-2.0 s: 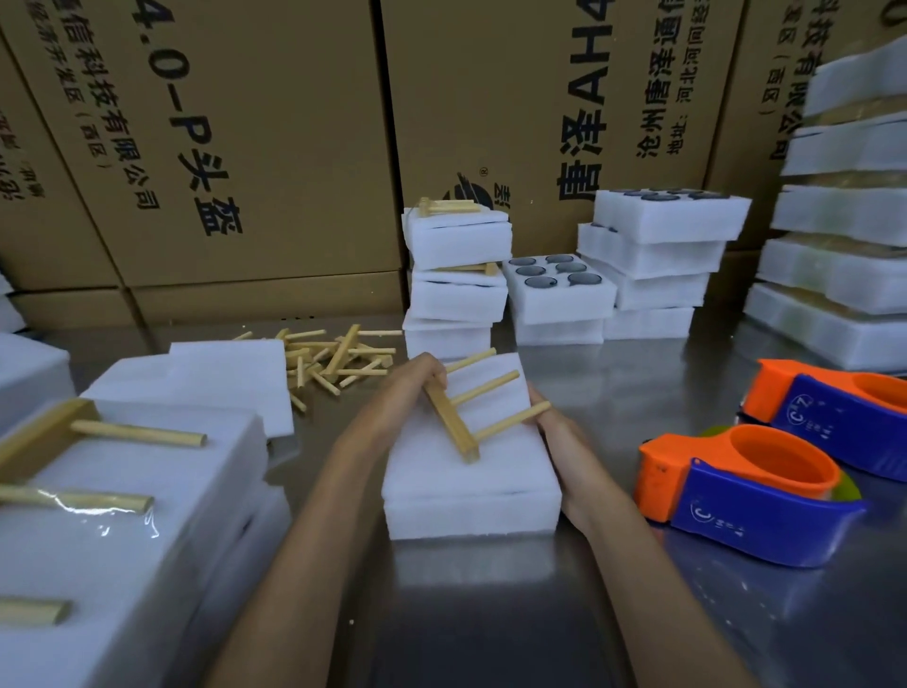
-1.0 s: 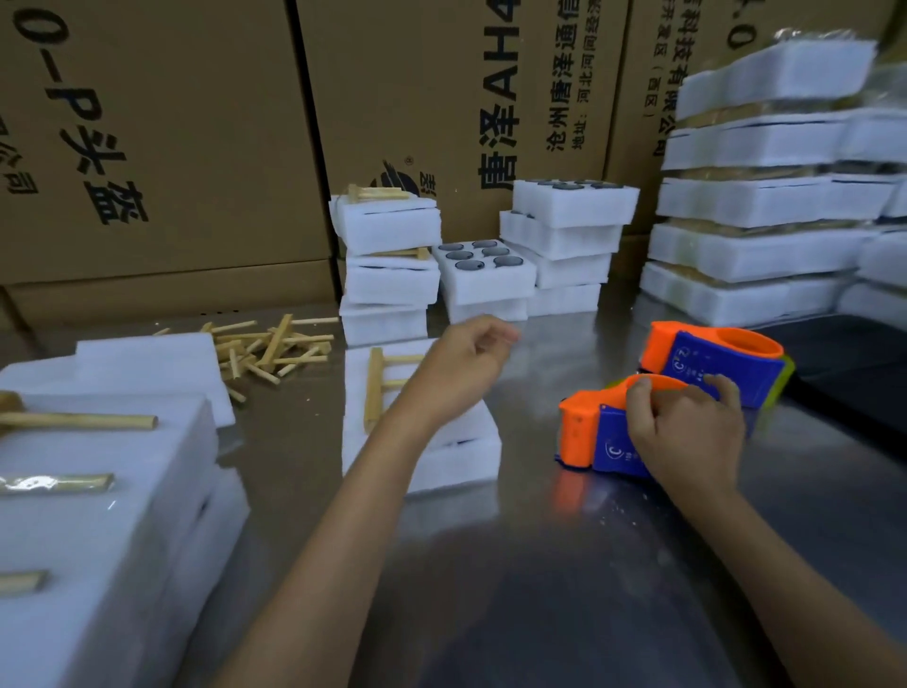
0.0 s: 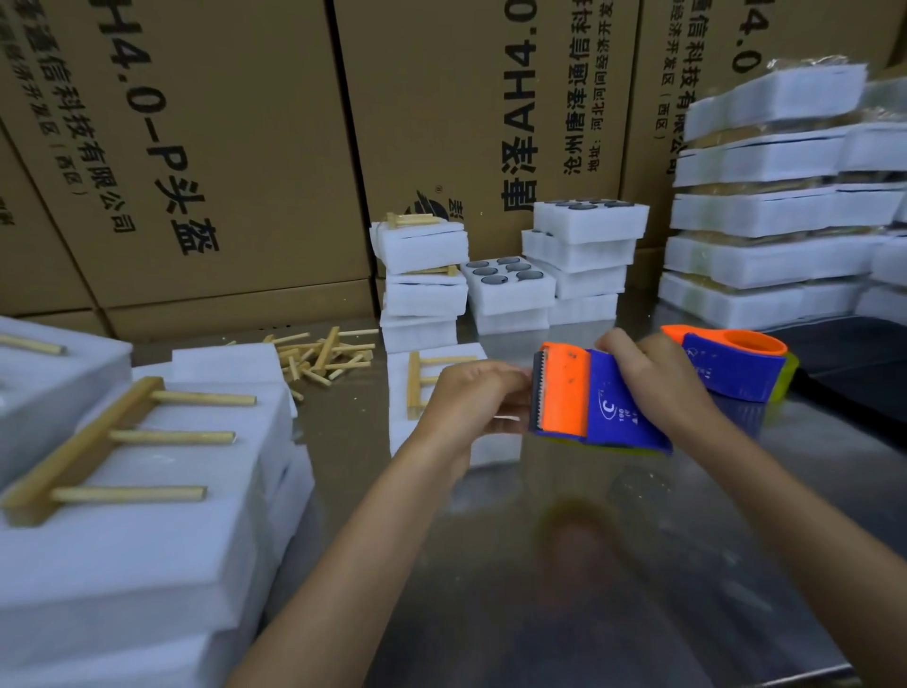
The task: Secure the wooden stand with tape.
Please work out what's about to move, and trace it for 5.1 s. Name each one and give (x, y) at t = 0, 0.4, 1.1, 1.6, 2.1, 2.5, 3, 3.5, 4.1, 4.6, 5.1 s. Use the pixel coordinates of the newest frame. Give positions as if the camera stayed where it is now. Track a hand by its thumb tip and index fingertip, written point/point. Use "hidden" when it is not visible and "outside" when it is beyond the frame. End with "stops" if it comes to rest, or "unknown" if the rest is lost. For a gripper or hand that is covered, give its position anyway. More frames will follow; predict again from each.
wooden stand with three pegs: (422, 382) (422, 382) (422, 382) (422, 382) (422, 382) (422, 382) (422, 382) (422, 382) (422, 382) (422, 382) (434, 338)
white foam block: (425, 409) (425, 409) (425, 409) (425, 409) (425, 409) (425, 409) (425, 409) (425, 409) (425, 409) (425, 409) (450, 350)
orange and blue tape dispenser: (607, 399) (611, 382) (663, 346) (620, 368) (620, 371) (654, 360) (616, 392) (616, 376) (633, 387) stops
left hand: (527, 378)/(542, 385) (481, 344)/(488, 347) (338, 348)/(339, 341) (381, 408)/(388, 412) (500, 340)/(493, 325) (499, 363)/(502, 357) (542, 379)/(543, 387) (548, 348)/(551, 351) (539, 348)/(561, 351) (378, 334)/(382, 331) (406, 350)/(408, 348)
right hand: (599, 332)/(606, 381) (585, 309)/(592, 355) (606, 287)/(635, 305) (565, 326)/(601, 333) (570, 323)/(599, 334) (598, 308)/(629, 316) (571, 345)/(604, 343) (605, 329)/(636, 356) (544, 349)/(569, 325) (508, 414)/(515, 381) (505, 369)/(496, 355)

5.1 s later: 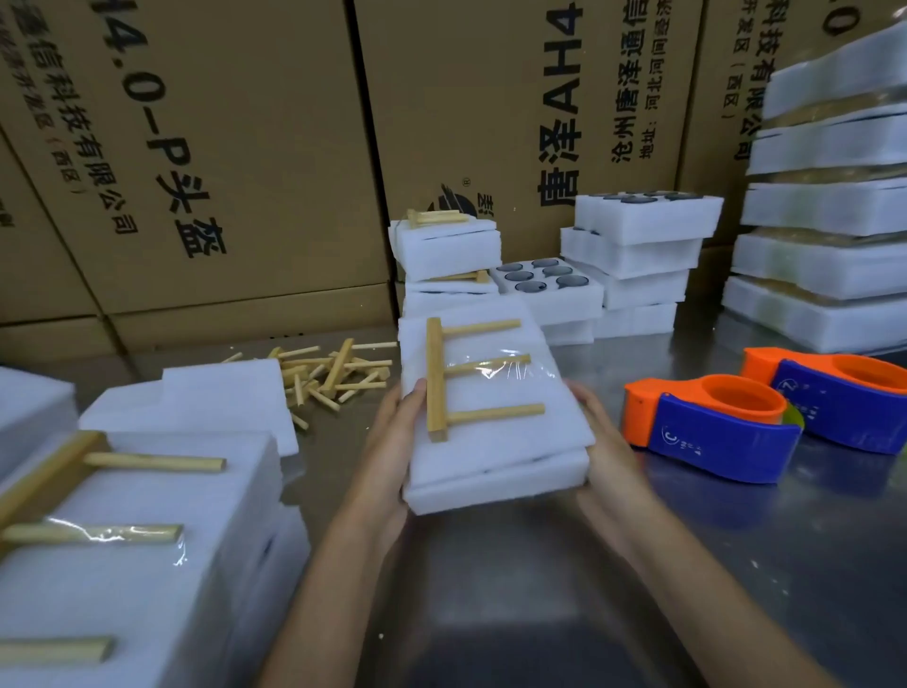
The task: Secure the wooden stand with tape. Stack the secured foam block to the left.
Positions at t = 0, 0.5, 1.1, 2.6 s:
wooden stand with three pegs: (462, 372) (466, 383) (463, 379) (435, 168)
white foam block: (490, 418) (492, 432) (484, 427) (442, 200)
left hand: (426, 384)/(429, 377) (433, 401)/(428, 393) (437, 418)/(437, 388) (446, 408)/(452, 398)
right hand: (551, 407)/(539, 388) (550, 403)/(513, 405) (525, 430)/(520, 398) (534, 292)/(531, 283)

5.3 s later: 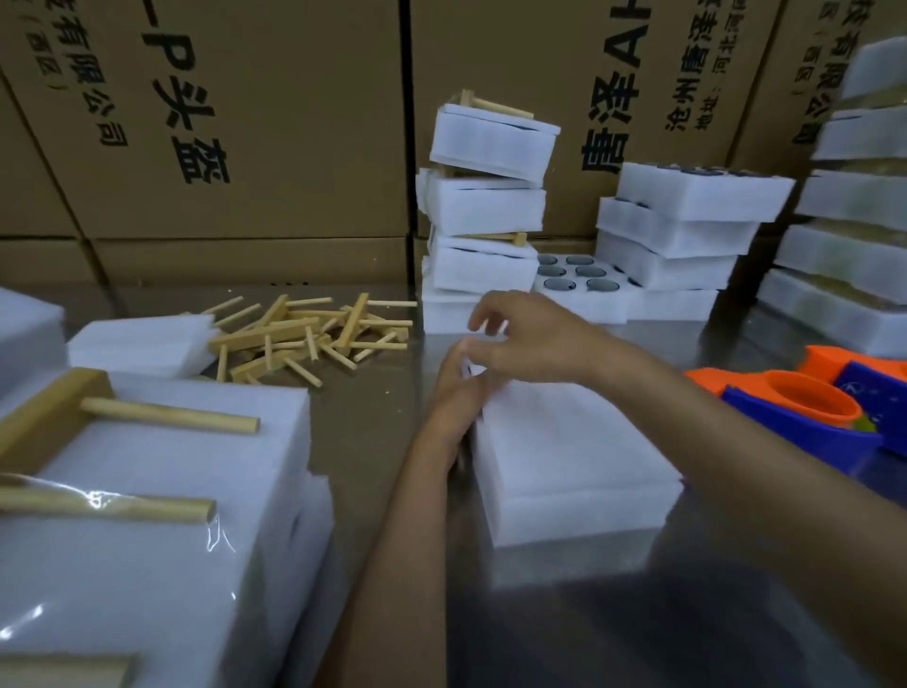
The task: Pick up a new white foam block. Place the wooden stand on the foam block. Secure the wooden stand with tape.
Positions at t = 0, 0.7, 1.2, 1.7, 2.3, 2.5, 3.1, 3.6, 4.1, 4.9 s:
orange and blue tape dispenser: (791, 417) (791, 417) (791, 417) (791, 417) (771, 422) (770, 411) (816, 408) (874, 435) outside (854, 457)
white foam block with cups: hidden hidden (562, 488) (561, 483) (552, 530) (564, 533) stops
thin white foam sheet: (567, 426) (568, 426) (568, 426) (560, 422) (571, 466) stops
wooden stand with three pegs: (360, 322) (357, 291) (545, 387) (576, 446) stops
right hand: (466, 346)/(469, 327) (405, 291)/(398, 297) (606, 435)/(599, 417) (633, 375)/(580, 382) (751, 443)/(786, 431) (775, 428)/(779, 399) (797, 420)/(807, 370) outside/(812, 370) (863, 312)/(849, 379) (721, 359)/(763, 396)

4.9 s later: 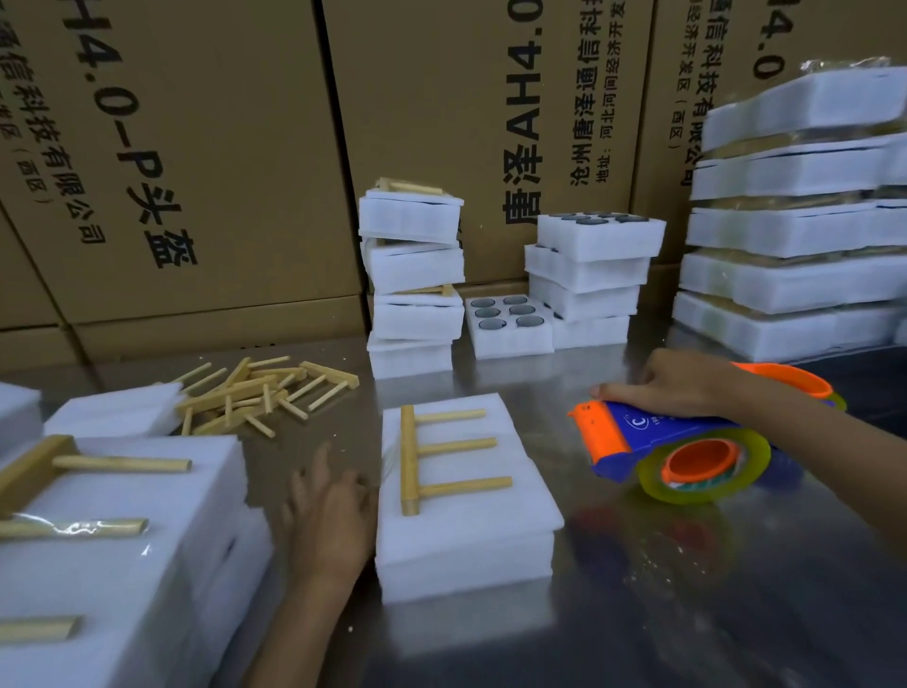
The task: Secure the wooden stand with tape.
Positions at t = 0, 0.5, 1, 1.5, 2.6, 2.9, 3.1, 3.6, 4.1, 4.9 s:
orange and blue tape dispenser: (669, 445) (674, 446) (735, 462) (683, 478) (709, 480) stops
white foam block with cups: (463, 536) (463, 536) (463, 536) (463, 536) (463, 536) (463, 536) (474, 530) (467, 443) (449, 462) (409, 420)
thin white foam sheet: (465, 475) (465, 475) (465, 475) (465, 475) (465, 475) (465, 475) (472, 472) (465, 419) (453, 407) (412, 383)
wooden stand with three pegs: (432, 452) (432, 452) (432, 452) (432, 452) (432, 452) (432, 452) (439, 454) (425, 405) (427, 386) (393, 374)
left hand: (371, 484)/(371, 472) (467, 373)/(479, 355) (574, 428)/(540, 463) (573, 453)/(568, 461) (546, 400)/(532, 351) (402, 362)/(398, 334) (419, 421)/(430, 431) (421, 409)/(376, 370) (367, 410)/(403, 408) (370, 445)/(351, 408)
right hand: (582, 378)/(607, 405) (598, 380)/(672, 404) (656, 404)/(719, 421) (608, 428)/(663, 416) (546, 476)/(550, 432) (549, 458)/(556, 454) (523, 444)/(517, 463) (512, 433)/(521, 398) (498, 404)/(486, 412) (463, 401)/(456, 405)

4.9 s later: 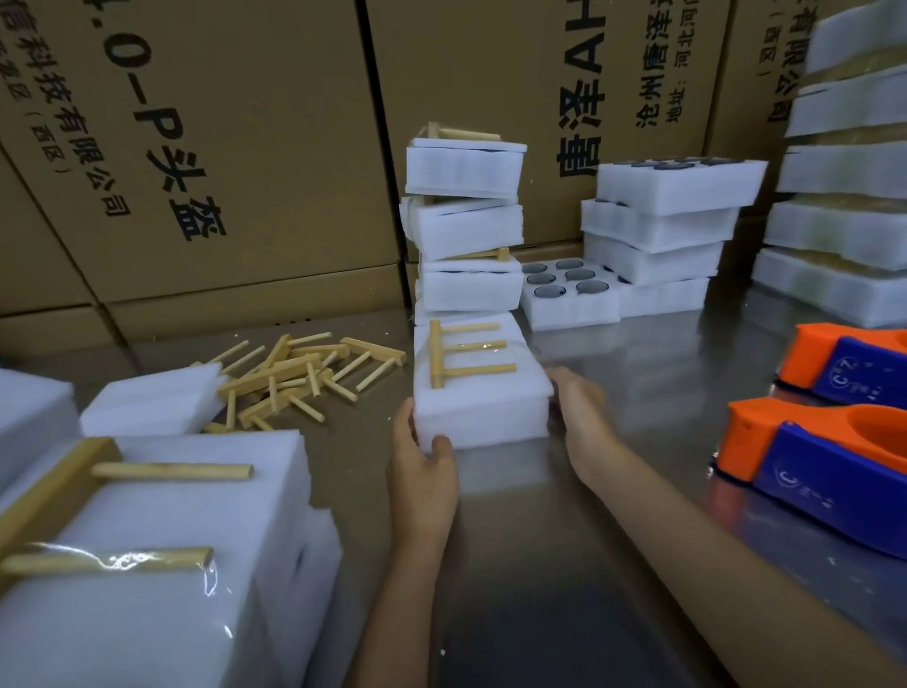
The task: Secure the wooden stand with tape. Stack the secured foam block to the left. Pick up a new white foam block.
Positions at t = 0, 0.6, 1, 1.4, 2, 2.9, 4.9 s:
white foam block with cups: (567, 292) (567, 292) (579, 289) (614, 305) (658, 417) (579, 563) (598, 567)
thin white foam sheet: (153, 401) (153, 401) (153, 401) (153, 401) (153, 401) (153, 401) (165, 384)
left hand: (437, 432)/(413, 390) (615, 332)/(606, 292) (579, 323)/(588, 282) (602, 333)/(633, 293) (545, 515)/(645, 453) (454, 409)/(441, 378) unknown
right hand: (537, 380)/(529, 384) (596, 418)/(579, 413) (601, 419)/(576, 404) (600, 422)/(582, 422) (694, 391)/(656, 388) (606, 436)/(587, 456) (194, 388)/(149, 384)

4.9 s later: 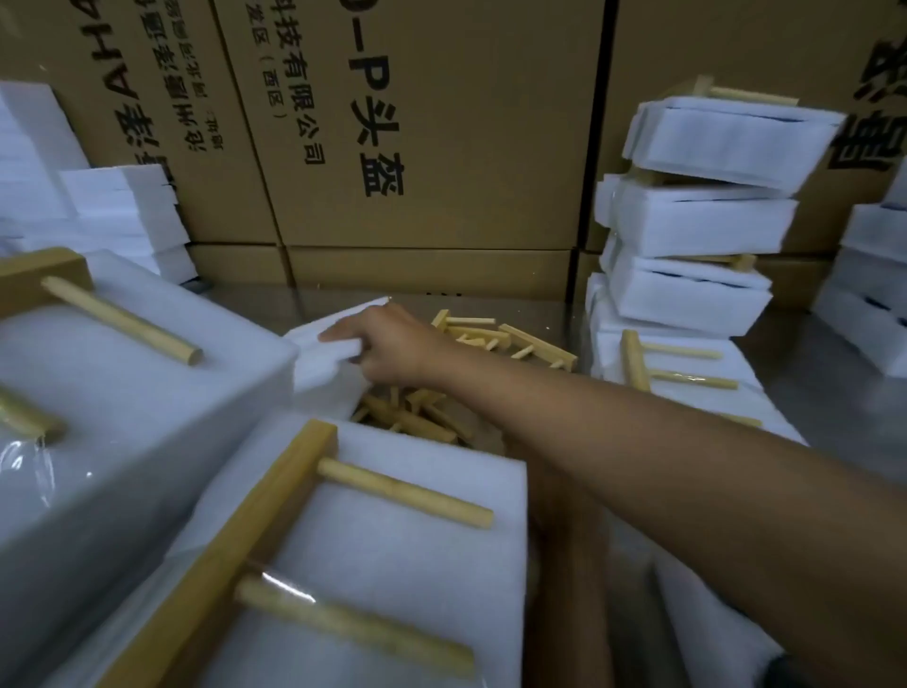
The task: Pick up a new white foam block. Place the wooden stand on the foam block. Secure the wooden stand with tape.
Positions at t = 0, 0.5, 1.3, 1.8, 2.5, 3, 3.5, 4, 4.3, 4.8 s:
white foam block with cups: (716, 624) (716, 624) (716, 624) (716, 624) (716, 624) outside outside outside stops
thin white foam sheet: (337, 340) (557, 271) outside outside outside outside outside outside stops
wooden stand with three pegs: (454, 358) (454, 358) (454, 358) (496, 332) (572, 285) (787, 642) outside outside stops
right hand: (371, 355)/(330, 341) (701, 277)/(625, 220) outside unknown

